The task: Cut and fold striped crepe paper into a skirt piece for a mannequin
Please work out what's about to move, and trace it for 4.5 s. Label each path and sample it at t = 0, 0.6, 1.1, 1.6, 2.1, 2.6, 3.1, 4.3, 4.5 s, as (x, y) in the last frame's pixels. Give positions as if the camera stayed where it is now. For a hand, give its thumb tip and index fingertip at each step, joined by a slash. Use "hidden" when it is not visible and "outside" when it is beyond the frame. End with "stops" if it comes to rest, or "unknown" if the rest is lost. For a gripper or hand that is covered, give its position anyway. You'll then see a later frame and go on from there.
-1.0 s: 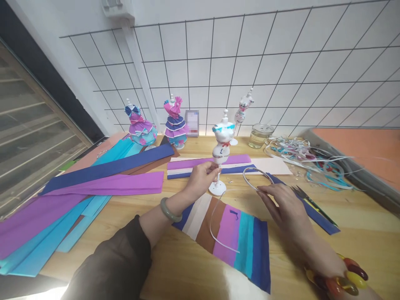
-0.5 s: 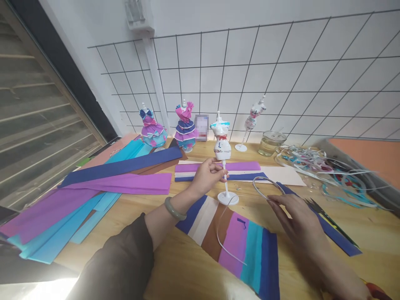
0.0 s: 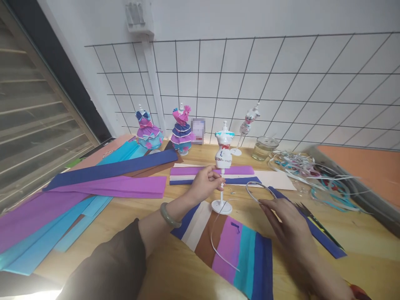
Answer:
small white mannequin with turquoise trim: (224, 157) (216, 157) (220, 160) (239, 175) (243, 179) stops
thin curled white strip: (252, 196) (252, 197) (252, 196) (255, 198) (261, 208) (271, 216) (276, 217) (273, 203) (269, 202)
left hand: (226, 180)/(223, 171) (227, 174)/(222, 172) (230, 178)/(230, 178) (244, 193)/(242, 191) (244, 196)/(244, 188) (230, 199)/(226, 192) (246, 209)/(241, 217) (241, 211)/(246, 212) (240, 205)/(242, 213)
right hand: (265, 211)/(260, 205) (264, 211)/(260, 205) (267, 212)/(261, 206) (268, 211)/(268, 210) (269, 217)/(271, 217) (277, 225)/(282, 230) (280, 225)/(286, 230) (279, 212)/(280, 209) (276, 212)/(273, 207)

